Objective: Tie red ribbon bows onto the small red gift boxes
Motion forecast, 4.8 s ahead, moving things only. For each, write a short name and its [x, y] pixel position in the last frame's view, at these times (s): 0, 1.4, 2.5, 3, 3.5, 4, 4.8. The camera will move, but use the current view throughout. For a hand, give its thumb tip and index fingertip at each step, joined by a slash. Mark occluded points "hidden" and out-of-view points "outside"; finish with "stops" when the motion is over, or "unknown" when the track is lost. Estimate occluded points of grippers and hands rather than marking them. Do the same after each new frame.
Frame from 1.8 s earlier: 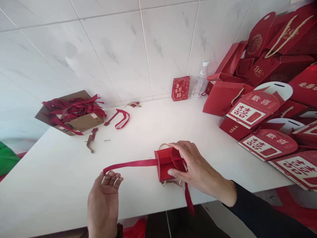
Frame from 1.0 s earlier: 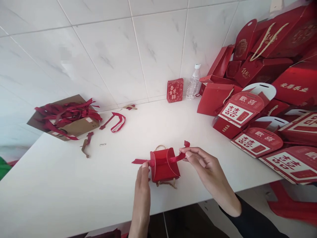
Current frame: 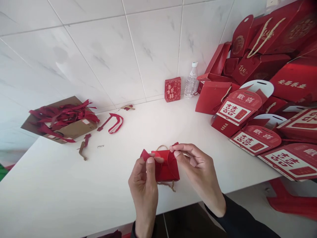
small red gift box with gold cord handles: [165, 166] [167, 168] [171, 173] [174, 178] [176, 179] [175, 181] [176, 178]
red satin ribbon: [165, 159] [161, 156] [169, 168] [172, 174] [169, 161] [168, 167] [172, 165]
left hand: [153, 156]/[158, 159] [158, 158]/[159, 155] [156, 173]/[162, 167] [149, 176]/[155, 175] [167, 160]/[167, 179] [164, 169]/[166, 174] [166, 168]/[171, 167]
right hand: [175, 151]/[172, 150] [164, 151]/[165, 155] unknown

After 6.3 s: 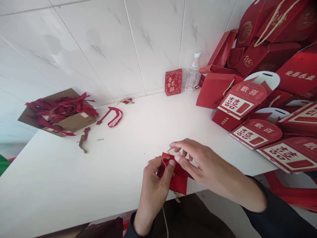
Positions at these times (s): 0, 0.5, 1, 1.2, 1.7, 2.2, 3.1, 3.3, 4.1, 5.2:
red satin ribbon: [167, 163] [172, 162] [171, 163] [173, 168] [176, 161] [174, 166] [171, 165] [177, 172] [174, 168] [174, 172]
left hand: [173, 159]/[174, 173] [172, 156]/[177, 163] [171, 155]/[176, 157] [171, 157]/[178, 159] [172, 160]/[174, 164] [172, 156]/[177, 158] [165, 167]/[173, 157] [167, 170]/[175, 158] [161, 176]/[161, 164] [166, 190]/[162, 177]
right hand: [177, 155]/[169, 153] [176, 155]/[172, 155] [175, 161]/[173, 164] [177, 168]/[173, 172] [184, 160]/[179, 159] [178, 164]/[175, 167] [178, 169]/[172, 163] [177, 159]/[171, 161] [181, 154]/[182, 160] [174, 150]/[173, 151]

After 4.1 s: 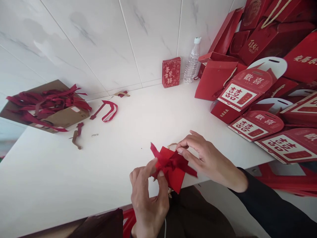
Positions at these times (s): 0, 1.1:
left hand: [157, 171]/[157, 159] [163, 186]/[159, 172]
right hand: [179, 148]/[180, 154] [171, 144]/[170, 146]

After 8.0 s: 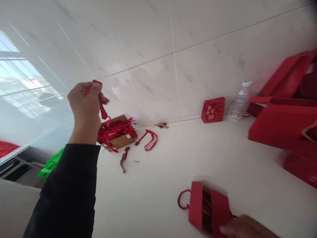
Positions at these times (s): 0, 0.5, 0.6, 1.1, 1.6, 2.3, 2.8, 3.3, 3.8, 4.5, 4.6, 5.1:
small red gift box with white-lined flaps: hidden [233, 227] [233, 227] [233, 227] [226, 228] [238, 235] [243, 234] [246, 237] outside outside outside outside
red satin ribbon: [99, 96] outside hidden outside [244, 214] outside outside outside outside outside outside outside
left hand: [99, 86]/[100, 87] outside unknown

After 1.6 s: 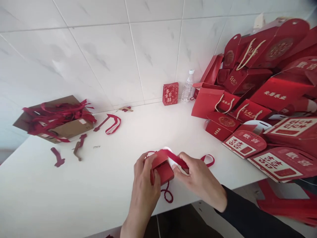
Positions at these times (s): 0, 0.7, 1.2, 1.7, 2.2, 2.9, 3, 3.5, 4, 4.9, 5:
small red gift box with white-lined flaps: [162, 168] [167, 167] [171, 167] stops
red satin ribbon: [177, 159] [195, 171] [198, 175] [199, 176] [199, 178] stops
left hand: [152, 168]/[154, 153] [164, 173]/[170, 164] [167, 168]/[173, 162] [167, 167]/[173, 164] [167, 166]/[173, 164] [170, 164]/[176, 167] [172, 164]/[176, 166] [170, 164]/[174, 162] stops
right hand: [174, 164]/[183, 169] [186, 156]/[192, 169] [183, 155]/[186, 167] [183, 155]/[187, 169] [182, 153]/[188, 164] [178, 156]/[184, 168] [178, 158]/[182, 168] [178, 158]/[183, 167] [178, 154]/[190, 164] stops

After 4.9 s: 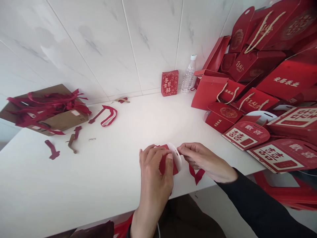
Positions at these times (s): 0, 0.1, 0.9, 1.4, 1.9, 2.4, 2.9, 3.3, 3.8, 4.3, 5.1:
small red gift box with white-lined flaps: [167, 160] [168, 160] [168, 160] [167, 159] [163, 162] [157, 169] [155, 169] [155, 169] [156, 159] [160, 159] [170, 160]
red satin ribbon: [195, 173] [195, 174] [195, 173] [195, 172] [168, 154] [152, 157] [148, 161] [146, 162] [143, 154] [161, 154] [160, 159]
left hand: [168, 156]/[173, 155] [168, 157]/[173, 155] [169, 154]/[173, 154] [171, 153]/[174, 154] [157, 160]/[161, 160] [146, 167]/[137, 160] [148, 166]/[140, 160] [140, 167]/[142, 170] [107, 175]/[121, 167] [133, 151]/[141, 149] [127, 154]/[137, 157]
right hand: [175, 148]/[186, 157] [176, 146]/[186, 157] [175, 144]/[186, 156] [175, 145]/[177, 155] [165, 155]/[161, 156] [153, 153]/[154, 162] [150, 156]/[156, 169] [148, 155]/[149, 165] [158, 159]/[160, 160] [189, 146]/[186, 139] [173, 169]/[169, 163]

